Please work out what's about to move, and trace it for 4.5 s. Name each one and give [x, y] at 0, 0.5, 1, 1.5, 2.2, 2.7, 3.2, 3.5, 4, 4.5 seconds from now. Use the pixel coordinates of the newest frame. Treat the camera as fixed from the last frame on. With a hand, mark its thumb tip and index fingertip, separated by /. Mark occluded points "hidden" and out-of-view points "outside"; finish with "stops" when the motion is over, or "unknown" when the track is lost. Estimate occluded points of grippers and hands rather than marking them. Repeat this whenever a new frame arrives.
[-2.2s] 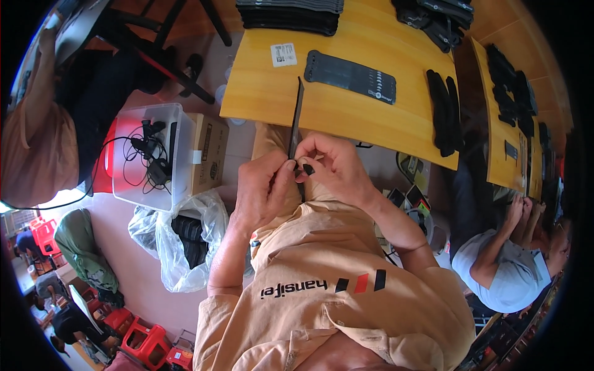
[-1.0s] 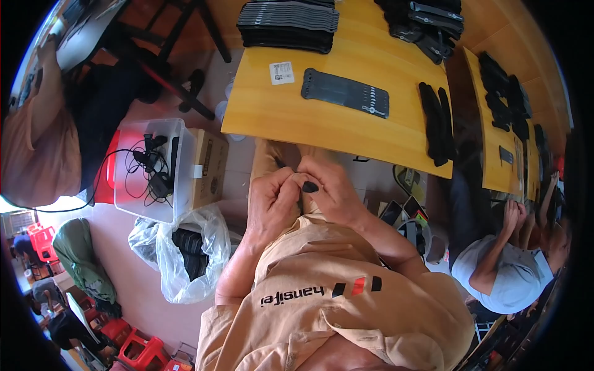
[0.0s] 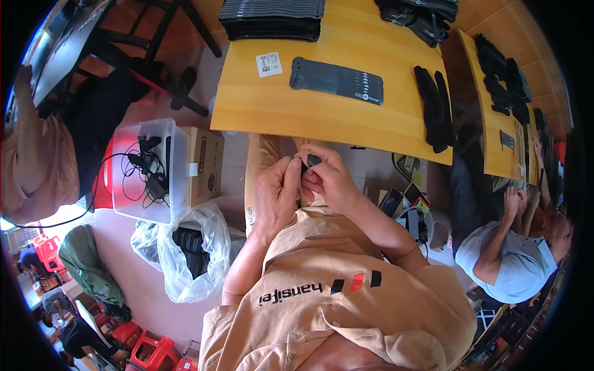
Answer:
gray cable tie strap with logo: [324, 173] [343, 167] [358, 162] [356, 182] [348, 174] [336, 191] [335, 141] [333, 109] [332, 104] [331, 103]
gray cable tie strap with logo: [234, 194] [196, 202] [173, 207] [161, 98] [237, 97] [237, 91] stops
left hand: [297, 159]/[299, 183] [295, 163]/[301, 188] [135, 228]/[145, 234] [144, 158]/[160, 158] [252, 133]/[271, 137] [347, 186]/[341, 159] [300, 136]/[300, 136] [293, 99]/[292, 98] [290, 93]/[285, 93] [290, 91]/[285, 92]
right hand: [306, 155]/[307, 170] [299, 159]/[297, 175] [398, 148]/[390, 149] [369, 162]/[366, 172] [360, 175]/[358, 177] [356, 189]/[353, 181] [384, 142]/[385, 137] [383, 120]/[384, 114] [377, 113]/[380, 108] [379, 112]/[381, 107]

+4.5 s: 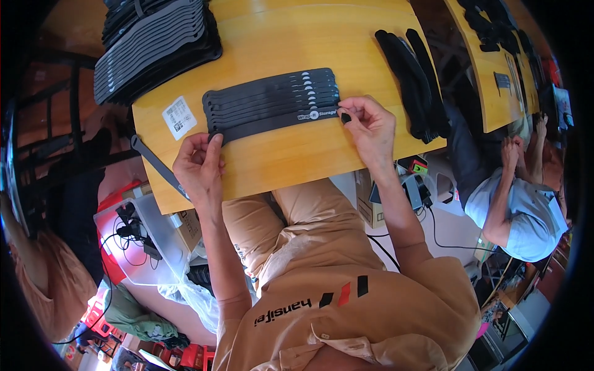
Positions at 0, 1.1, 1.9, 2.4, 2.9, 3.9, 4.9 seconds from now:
gray cable tie strap with logo: [275, 123] [274, 124] [275, 123] [275, 122] [276, 116] [273, 108] [273, 108]
gray cable tie strap with logo: [159, 166] [159, 166] [159, 166] [159, 166] [159, 166] [159, 166] [241, 184]
left hand: [218, 136]/[213, 138] [216, 133]/[211, 138] [217, 131]/[210, 136] [218, 130]/[211, 136] [218, 127]/[208, 131] [147, 142]/[125, 137] [186, 199]/[180, 188]
right hand: [340, 111]/[341, 105] [341, 113]/[345, 105] [342, 113]/[346, 106] [341, 111]/[346, 107] [342, 109]/[345, 103] [297, 100]/[304, 66] [296, 187]/[291, 187]

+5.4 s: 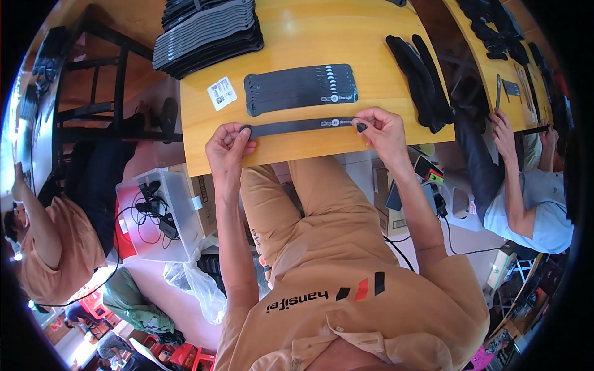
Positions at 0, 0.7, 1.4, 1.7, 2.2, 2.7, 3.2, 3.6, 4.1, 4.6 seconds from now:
gray cable tie strap with logo: [301, 125] [301, 108] [302, 106] [302, 106] [302, 105] [300, 106] hidden hidden hidden hidden
left hand: [246, 129]/[244, 126] [248, 112]/[246, 113] [249, 110]/[245, 112] [249, 111]/[246, 114] [249, 110]/[246, 112] [249, 98]/[232, 86] [301, 89]/[274, 65] [275, 82]/[246, 66] [241, 64]/[231, 84] [250, 68]/[243, 82]
right hand: [354, 122]/[354, 119] [356, 106]/[358, 99] [357, 103]/[361, 96] [357, 103]/[361, 97] [357, 101]/[361, 96] [351, 89]/[355, 73] [307, 91]/[311, 62] [321, 84]/[332, 57] [357, 72]/[353, 63] [369, 70]/[362, 65]

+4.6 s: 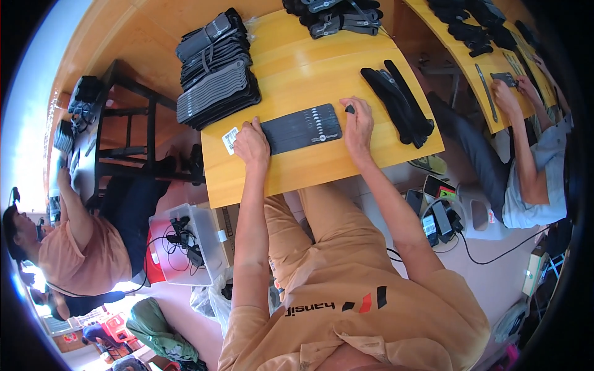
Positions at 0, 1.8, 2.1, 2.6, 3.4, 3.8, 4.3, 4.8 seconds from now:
sheet of overlapping gray straps: [297, 130] [261, 200] [276, 195] [260, 233] [261, 205] [207, 107] [210, 89] [210, 91]
left hand: [256, 118]/[252, 130] [220, 206]/[236, 198] [218, 227]/[235, 219] [266, 244]/[268, 226] [220, 207]/[220, 203] [175, 128]/[173, 127] [182, 107]/[178, 109] [181, 109]/[173, 113]
right hand: [350, 105]/[345, 102] [292, 148]/[286, 159] [320, 156]/[318, 167] [299, 284]/[291, 275] [309, 194]/[310, 184] [247, 82]/[247, 74] [237, 61]/[238, 53] [236, 61]/[238, 50]

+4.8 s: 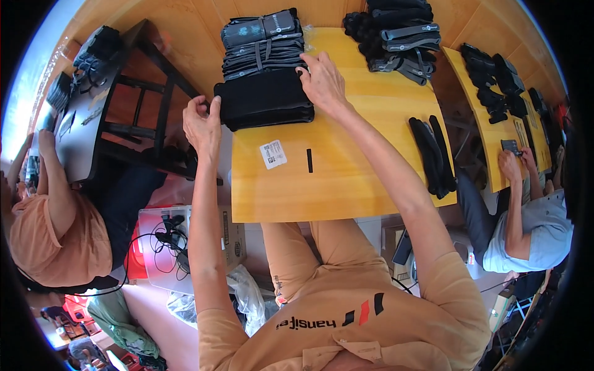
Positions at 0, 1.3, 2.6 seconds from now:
bunch of black straps: [433, 155] [433, 155] [418, 157]
left hand: [218, 100]/[204, 102] [248, 127]/[253, 70] [386, 210]/[376, 185]
right hand: [299, 70]/[303, 57] [283, 105]/[286, 64] [427, 187]/[425, 161]

